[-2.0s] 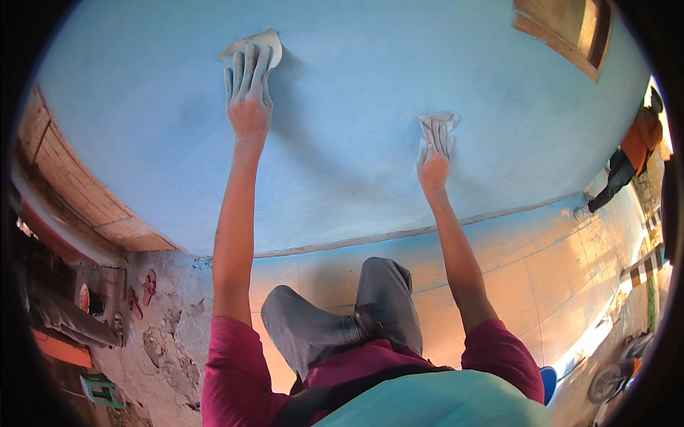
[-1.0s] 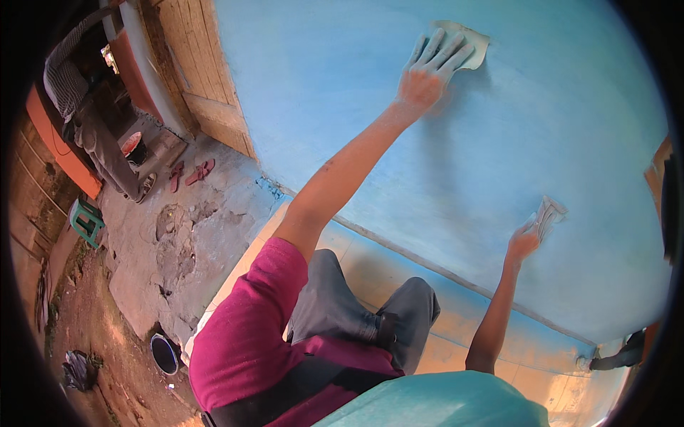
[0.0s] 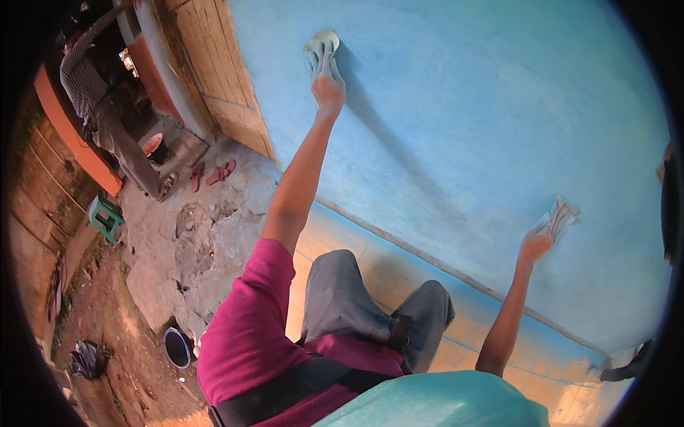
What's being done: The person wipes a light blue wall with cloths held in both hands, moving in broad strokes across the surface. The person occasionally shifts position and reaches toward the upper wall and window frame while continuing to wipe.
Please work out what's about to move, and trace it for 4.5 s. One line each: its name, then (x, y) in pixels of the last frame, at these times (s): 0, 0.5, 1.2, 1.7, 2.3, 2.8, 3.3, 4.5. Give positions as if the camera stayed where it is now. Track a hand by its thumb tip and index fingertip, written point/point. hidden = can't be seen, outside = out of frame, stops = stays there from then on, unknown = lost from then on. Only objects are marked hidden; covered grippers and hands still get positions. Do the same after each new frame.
pale sandpaper sheet: (323, 44) (433, 36) (409, 76) (405, 79) (395, 76) (348, 65) (321, 59) (383, 88)
left hand: (333, 60)/(329, 45) (430, 55)/(438, 37) (403, 94)/(413, 74) (412, 98)/(415, 76) (402, 95)/(404, 75) (361, 82)/(356, 66) (335, 75)/(328, 60) (381, 105)/(387, 86)

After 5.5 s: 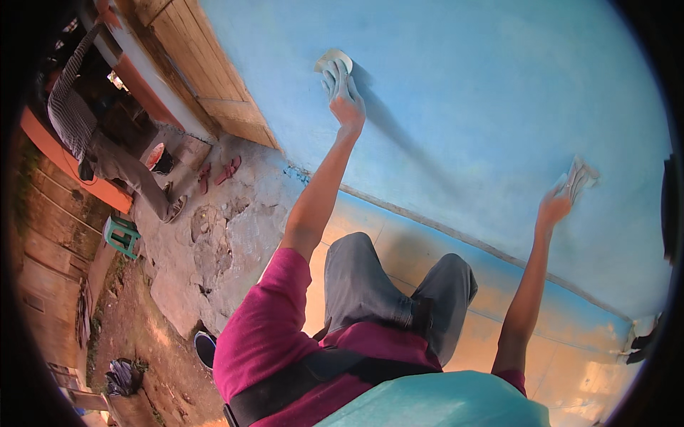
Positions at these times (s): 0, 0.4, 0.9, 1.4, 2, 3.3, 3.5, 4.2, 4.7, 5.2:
pale sandpaper sheet: (335, 62) (488, 100) (358, 90) (265, 94) (291, 93) (335, 93) (322, 89) (307, 85) (412, 93) (337, 87)
crumpled grey sandpaper sheet: (581, 175) (580, 173) (576, 180) (542, 187) (446, 246) (473, 251) (478, 255) (483, 257) (472, 250) (479, 254)
left hand: (351, 77)/(342, 61) (476, 117)/(496, 101) (355, 108)/(360, 87) (277, 102)/(268, 94) (304, 105)/(294, 93) (341, 106)/(338, 91) (334, 102)/(326, 88) (318, 99)/(312, 86) (409, 107)/(419, 93) (350, 100)/(344, 85)
right hand: (563, 177)/(575, 164) (561, 180)/(571, 164) (564, 181)/(573, 168) (527, 207)/(534, 197) (451, 252)/(453, 248) (468, 249)/(474, 254) (470, 252)/(479, 258) (475, 255)/(483, 259) (465, 248)/(474, 254) (473, 252)/(481, 256)

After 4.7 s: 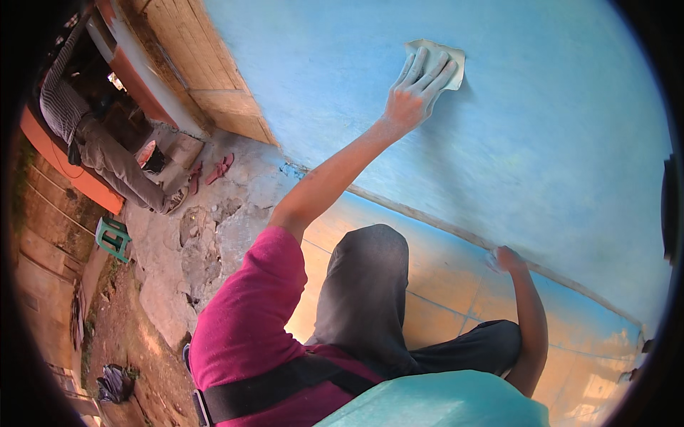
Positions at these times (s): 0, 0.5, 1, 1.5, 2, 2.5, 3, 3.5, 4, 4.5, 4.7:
pale sandpaper sheet: (438, 64) (344, 59) (421, 76) (445, 117) (372, 82) (363, 76) (440, 120) (288, 93) (323, 109) (308, 112) (277, 102)
crumpled grey sandpaper sheet: (494, 258) (500, 262) (499, 264) (495, 260) (501, 270) (498, 266) (496, 263) (501, 276) (491, 272) (492, 279) (484, 275)
left hand: (434, 81)/(447, 63) (359, 76)/(352, 57) (420, 94)/(431, 76) (437, 129)/(453, 115) (388, 100)/(384, 81) (368, 92)/(368, 73) (430, 136)/(447, 123) (304, 104)/(297, 92) (321, 120)/(325, 106) (313, 122)/(312, 109) (288, 113)/(281, 104)
right hand: (486, 257)/(496, 263) (494, 260)/(501, 265) (493, 261)/(500, 268) (488, 260)/(497, 267) (494, 262)/(502, 270) (494, 263)/(502, 268) (493, 259)/(500, 260) (499, 273)/(505, 275) (487, 275)/(492, 272) (488, 278)/(491, 280) (479, 274)/(480, 275)

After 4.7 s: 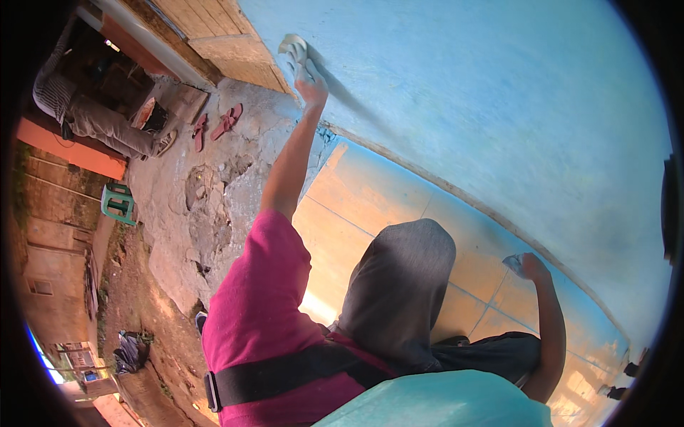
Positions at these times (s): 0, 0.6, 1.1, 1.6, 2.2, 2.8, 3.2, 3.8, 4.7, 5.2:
pale sandpaper sheet: (293, 47) (336, 55) (353, 58) (312, 41) (289, 50) (279, 54) (382, 58) (345, 49) (299, 64) (287, 63)
left hand: (308, 60)/(299, 49) (352, 74)/(341, 62) (371, 77)/(356, 57) (341, 54)/(324, 48) (313, 61)/(305, 64) (306, 64)/(297, 66) (392, 77)/(381, 56) (355, 66)/(344, 48) (311, 70)/(309, 70) (310, 68)/(307, 75)
right hand: (509, 262)/(509, 262) (513, 262)/(513, 259) (520, 265)/(522, 267) (513, 265)/(521, 265) (516, 264)/(519, 263) (510, 261)/(509, 259) (515, 265)/(518, 262) (514, 262)/(515, 258) (509, 268)/(510, 265) (505, 264)/(507, 264)

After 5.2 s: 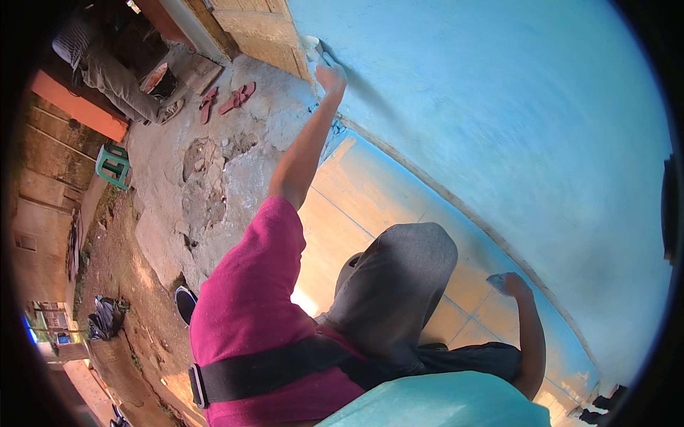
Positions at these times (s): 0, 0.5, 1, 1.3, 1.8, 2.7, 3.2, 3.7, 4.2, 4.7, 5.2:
pale sandpaper sheet: (312, 48) (371, 64) (438, 82) (432, 67) (409, 22) (382, 34) (423, 55) (363, 29) (379, 16) (410, 11) outside
crumpled grey sandpaper sheet: (498, 282) (502, 278) (510, 266) stops
left hand: (334, 58)/(330, 63) (381, 89)/(374, 76) (437, 103)/(443, 78) (433, 82)/(435, 54) (422, 42)/(417, 15) (399, 52)/(390, 26) (426, 73)/(435, 50) (382, 43)/(374, 19) (391, 35)/(392, 11) (416, 32)/(420, 7) (409, 14)/outside
right hand: (492, 280)/(493, 279) (500, 275)/(503, 273) (506, 267)/(511, 266) (503, 269)/(506, 265) (504, 267)/(511, 267) (506, 268)/(511, 267) (509, 271)/(510, 270) (507, 271)/(513, 271) stops

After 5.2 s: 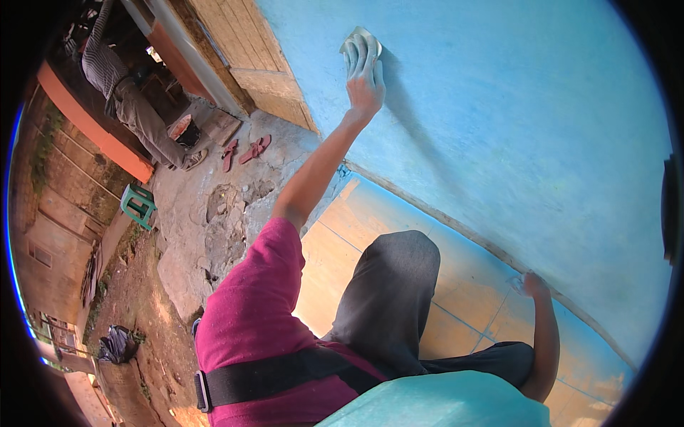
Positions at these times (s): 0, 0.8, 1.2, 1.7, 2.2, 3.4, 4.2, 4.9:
pale sandpaper sheet: (361, 45) (393, 42) (335, 30) (325, 34) (402, 17) outside (462, 31) (456, 18)
crumpled grey sandpaper sheet: (517, 283) (517, 283) (519, 284) (514, 280) (512, 273) stops
left hand: (377, 61)/(373, 40) (401, 60)/(404, 38) (360, 39)/(349, 19) (348, 44)/(341, 28) (405, 36)/(411, 14) (437, 7)/outside (453, 43)/(478, 30) (455, 38)/(475, 19)

